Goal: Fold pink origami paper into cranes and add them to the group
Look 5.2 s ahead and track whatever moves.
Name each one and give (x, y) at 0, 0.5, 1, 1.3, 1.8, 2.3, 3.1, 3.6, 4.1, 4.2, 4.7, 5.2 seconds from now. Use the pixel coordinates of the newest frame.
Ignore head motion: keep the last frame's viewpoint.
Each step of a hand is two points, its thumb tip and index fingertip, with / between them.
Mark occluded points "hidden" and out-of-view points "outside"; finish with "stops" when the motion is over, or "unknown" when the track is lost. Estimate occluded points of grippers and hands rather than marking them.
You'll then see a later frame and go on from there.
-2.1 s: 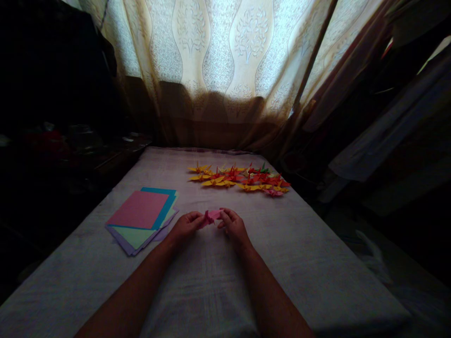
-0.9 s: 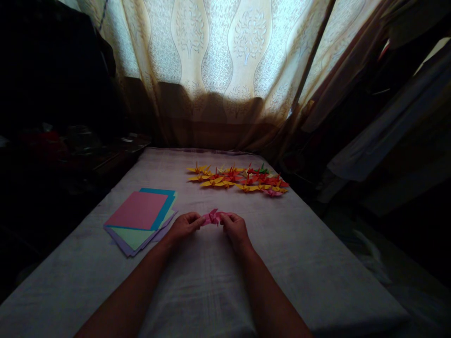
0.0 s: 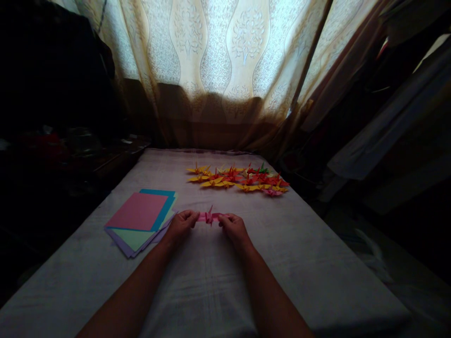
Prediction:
pink origami crane: (209, 218) (209, 214) (212, 214) (222, 202) (250, 194) (256, 191) stops
left hand: (200, 212)/(194, 224) (194, 204)/(194, 207) (192, 205)/(192, 206) (194, 207)/(193, 207) (196, 208)/(195, 209) (196, 208)/(194, 210) (196, 208)/(195, 210) stops
right hand: (218, 215)/(217, 221) (221, 208)/(221, 215) (217, 213)/(217, 215) (227, 201)/(226, 205) (255, 195)/(254, 195) (261, 190)/(262, 192) (258, 191)/(261, 192) (256, 191)/(259, 195) (262, 193)/(261, 197) (263, 192)/(261, 196) (258, 196)/(260, 199) (244, 204)/(243, 208)

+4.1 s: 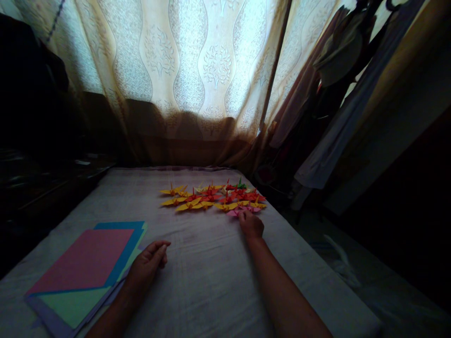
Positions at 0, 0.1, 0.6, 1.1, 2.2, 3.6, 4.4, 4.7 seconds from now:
pink paper sheet: (84, 259) (84, 259) (84, 259) (84, 259) (96, 252) (179, 253) (180, 247) (181, 243)
left hand: (170, 245)/(169, 246) (170, 246)/(169, 246) (169, 246)/(169, 245) (170, 246)/(172, 247) (121, 259)/(116, 251) (180, 278)/(181, 256) (180, 264)/(180, 264) (165, 267)/(173, 252)
right hand: (242, 212)/(242, 216) (243, 212)/(242, 215) (238, 216)/(241, 218) (225, 227)/(224, 231) (211, 238)/(211, 242) (209, 239)/(206, 238) (206, 260)/(196, 247) (202, 246)/(199, 250)

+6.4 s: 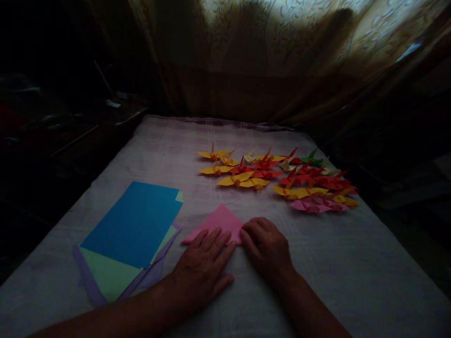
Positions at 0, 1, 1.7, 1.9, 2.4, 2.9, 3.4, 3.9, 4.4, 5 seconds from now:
left hand: (230, 276)/(236, 245) (229, 271)/(237, 244) (230, 270)/(237, 242) (230, 271)/(237, 244) (231, 272)/(236, 244) (233, 273)/(235, 244) (231, 279)/(233, 245) (212, 289)/(218, 246) (188, 300)/(194, 245) (195, 246)/(189, 234)
right hand: (245, 230)/(243, 234) (245, 237)/(247, 220) (240, 236)/(255, 210) (241, 237)/(255, 211) (262, 239)/(269, 217) (247, 234)/(244, 214) (244, 231)/(243, 214) unknown

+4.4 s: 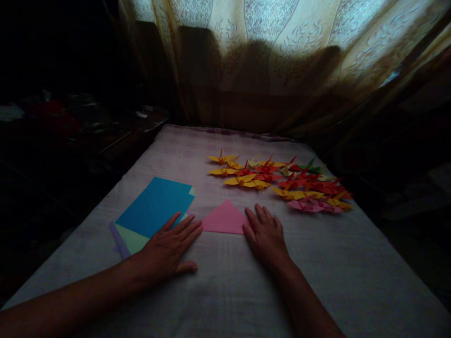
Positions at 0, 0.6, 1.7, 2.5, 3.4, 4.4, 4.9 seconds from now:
pink paper sheet: (225, 219) (225, 219) (226, 223) (231, 226) stops
left hand: (198, 270)/(203, 231) (205, 230)/(200, 221) (211, 242)/(217, 246) (213, 240)/(215, 241) (212, 234)/(221, 211) (241, 270)/(246, 236) (240, 270)/(247, 235)
right hand: (246, 224)/(246, 210) (246, 224)/(246, 210) (249, 234)/(238, 222) (257, 247)/(248, 244) (257, 244)/(253, 244) stops

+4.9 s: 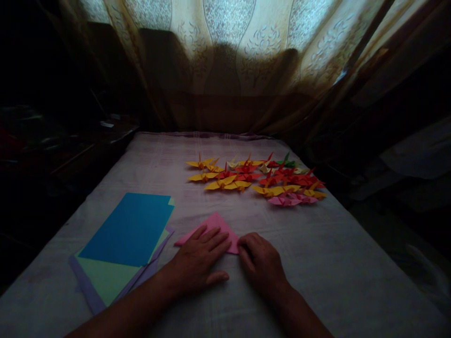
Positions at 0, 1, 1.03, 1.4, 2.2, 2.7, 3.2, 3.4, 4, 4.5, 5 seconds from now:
pink paper sheet: (214, 233) (213, 230) (213, 231) (215, 232) (214, 233) (214, 235) (212, 235) (209, 237) (219, 238) (221, 244) (219, 234)
left hand: (227, 279)/(232, 240) (227, 278)/(231, 242) (227, 277)/(231, 242) (227, 275)/(232, 240) (228, 281)/(235, 246) (197, 280)/(209, 245) (168, 275)/(180, 244) (173, 255)/(171, 242) (205, 240)/(206, 224) (207, 244)/(211, 227) (193, 238)/(203, 236)
right hand: (243, 245)/(239, 249) (237, 243)/(241, 250) (236, 243)/(241, 249) (253, 247)/(254, 246) (240, 240)/(234, 238) (240, 240)/(234, 240) (239, 242)/(233, 242) (240, 243)/(234, 241) (242, 239)/(241, 228) (240, 243)/(237, 232) (238, 254)/(230, 243)

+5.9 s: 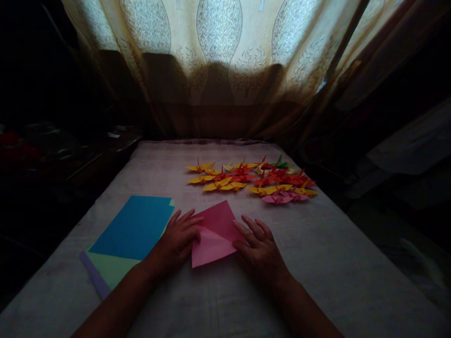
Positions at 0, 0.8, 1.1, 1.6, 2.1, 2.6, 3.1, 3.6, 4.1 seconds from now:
left hand: (190, 239)/(196, 244) (195, 233)/(194, 207) (216, 259)/(222, 238) (221, 267)/(221, 236) (220, 266)/(220, 237) (221, 266)/(221, 236) (221, 265)/(220, 236) (221, 265)/(225, 240) (184, 271)/(192, 244)
right hand: (238, 245)/(234, 246) (234, 229)/(237, 237) (232, 227)/(234, 233) (232, 224)/(234, 227) (233, 222)/(233, 215) (232, 222)/(232, 223) (228, 235)/(231, 222) (239, 236)/(230, 224) (238, 235)/(230, 225)

